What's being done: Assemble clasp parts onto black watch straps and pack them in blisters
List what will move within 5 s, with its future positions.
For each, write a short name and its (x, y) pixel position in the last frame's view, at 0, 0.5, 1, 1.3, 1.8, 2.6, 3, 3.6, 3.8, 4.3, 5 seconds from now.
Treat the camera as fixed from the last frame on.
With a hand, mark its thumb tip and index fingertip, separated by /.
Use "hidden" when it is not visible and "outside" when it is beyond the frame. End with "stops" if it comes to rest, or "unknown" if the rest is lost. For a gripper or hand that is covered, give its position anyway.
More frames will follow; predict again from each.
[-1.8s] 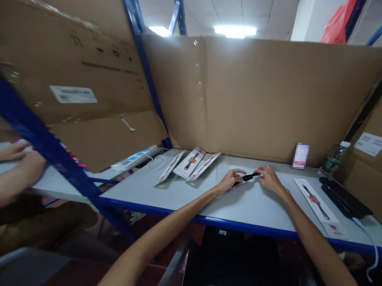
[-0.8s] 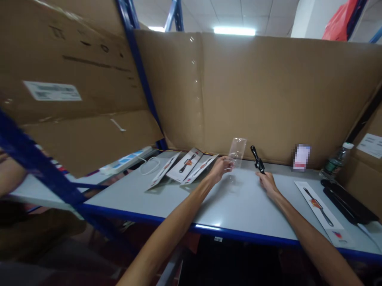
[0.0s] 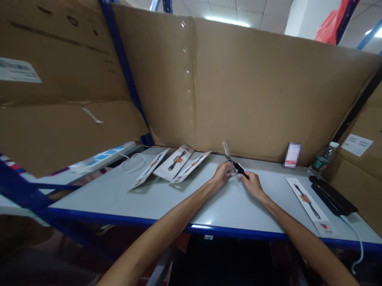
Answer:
black strap-shaped tool with metal clasp: (239, 168) (239, 167) (242, 165) (242, 165) (242, 165) (242, 164) (236, 168) (243, 162) (245, 162) (256, 172) (246, 183)
clear plastic blister: (231, 163) (231, 164) (236, 166) (236, 166) (236, 166) (237, 169) (235, 166) (239, 172) (239, 172) (243, 175) (243, 191)
left hand: (234, 166)/(232, 163) (226, 155)/(231, 158) (228, 155)/(234, 158) (228, 156)/(234, 159) (228, 157)/(234, 159) (232, 161)/(238, 162) (236, 161)/(239, 165) (236, 164)/(237, 165) (235, 164)/(236, 165) (242, 169)/(243, 172) (248, 173)/(250, 180)
right hand: (241, 175)/(241, 181) (244, 172)/(243, 180) (245, 169)/(246, 179) (246, 170)/(245, 178) (246, 170)/(245, 179) (247, 171)/(245, 168) (242, 177)/(239, 167) (250, 163)/(250, 167) (256, 161)/(258, 162) (267, 156)/(266, 161) (253, 167)/(257, 166)

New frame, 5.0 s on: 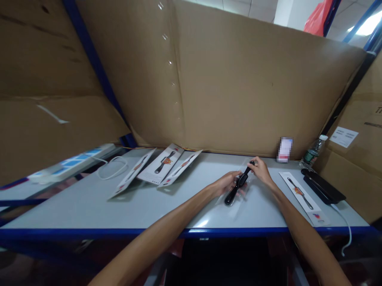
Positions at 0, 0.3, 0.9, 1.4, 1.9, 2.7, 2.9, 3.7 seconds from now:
black strap-shaped tool with metal clasp: (241, 180) (240, 180) (249, 158) (234, 162) (231, 172) (226, 170) stops
clear plastic blister: (238, 189) (236, 189) (233, 173) (234, 170) (233, 173) (229, 172) (230, 174) (227, 169)
white and yellow backing card: (300, 194) (300, 194) (300, 194) (300, 194) (300, 194) (300, 193) (301, 195) (275, 214)
left hand: (242, 171)/(245, 177) (241, 170)/(245, 176) (228, 160)/(235, 164) (226, 160)/(233, 162) (228, 162)/(235, 166) (221, 160)/(230, 164) (222, 160)/(230, 164) (219, 158)/(228, 161)
right hand: (247, 163)/(251, 163) (248, 163)/(250, 164) (266, 157)/(267, 155) (244, 169)/(245, 165) (237, 169)/(236, 168) (309, 208)/(319, 210) (303, 211)/(317, 211) (294, 244)/(292, 226)

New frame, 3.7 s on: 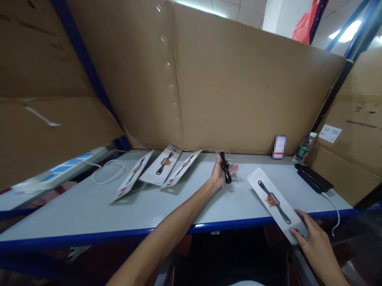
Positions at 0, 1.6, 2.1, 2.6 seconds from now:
white and yellow backing card: (276, 203) hidden hidden (268, 215)

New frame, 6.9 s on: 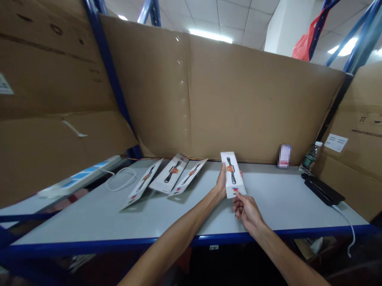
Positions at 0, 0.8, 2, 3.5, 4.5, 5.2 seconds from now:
black strap-shaped tool with metal clasp: hidden hidden hidden (229, 172) (226, 180) (226, 180)
white and yellow backing card: (232, 173) (232, 174) (233, 175) (228, 175) (224, 184) (224, 184)
white and yellow blister pack: (189, 176) (189, 176) (189, 176) (189, 176) (190, 175) (210, 178)
left hand: (224, 163)/(237, 167) (233, 169)/(237, 168) (237, 170)/(232, 167) (231, 182)/(229, 175) (197, 171)/(199, 171) (201, 170)/(202, 169)
right hand: (234, 187)/(234, 201) (234, 185)/(235, 200) (256, 197)/(252, 202) (270, 210)/(264, 213) stops

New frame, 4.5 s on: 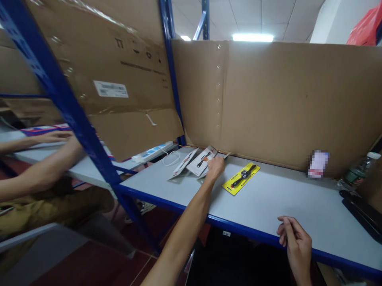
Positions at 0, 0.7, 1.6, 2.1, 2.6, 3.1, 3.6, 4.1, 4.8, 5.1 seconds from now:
white and yellow blister pack: (215, 164) (231, 171) (234, 173) stops
white and yellow blister pack: (202, 160) (202, 160) (213, 159) (214, 162) (215, 166) (215, 166) (220, 167) (220, 170) stops
white and yellow blister pack: (184, 163) (184, 163) (184, 163) (184, 163) (186, 163) (203, 163) (206, 167) stops
left hand: (222, 163)/(224, 163) (225, 163)/(226, 162) (216, 160)/(215, 159) unknown
right hand: (284, 219)/(278, 219) (284, 218)/(278, 219) (283, 218)/(277, 219) (283, 219)/(278, 218) (280, 219)/(275, 221) (279, 221)/(273, 222) (279, 221)/(274, 221) (279, 222)/(273, 222) (275, 222)/(271, 221) (275, 222)/(270, 221)

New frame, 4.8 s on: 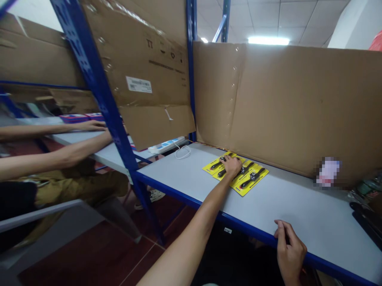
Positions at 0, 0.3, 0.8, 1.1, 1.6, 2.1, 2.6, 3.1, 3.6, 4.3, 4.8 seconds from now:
white and yellow blister pack: (227, 168) (227, 168) (227, 168) (227, 168) (227, 168) (219, 167) (211, 165) (211, 163) (211, 164) (212, 172) (216, 163)
left hand: (238, 160)/(234, 160) (238, 160)/(234, 160) (237, 160)/(234, 161) (238, 160)/(234, 161) (237, 160)/(234, 161) (231, 161)/(229, 160) (224, 160)/(222, 159) (222, 159)/(220, 159) (225, 162)/(221, 154) (225, 168)/(222, 163) (228, 158)/(223, 152)
right hand: (279, 224)/(275, 224) (279, 225)/(274, 224) (272, 222)/(269, 220) (270, 223)/(269, 217) (269, 223)/(268, 215) (269, 223)/(270, 212) (268, 224)/(272, 209) (268, 223)/(269, 211) (268, 223)/(275, 206) (269, 223)/(270, 212) (269, 223)/(270, 212)

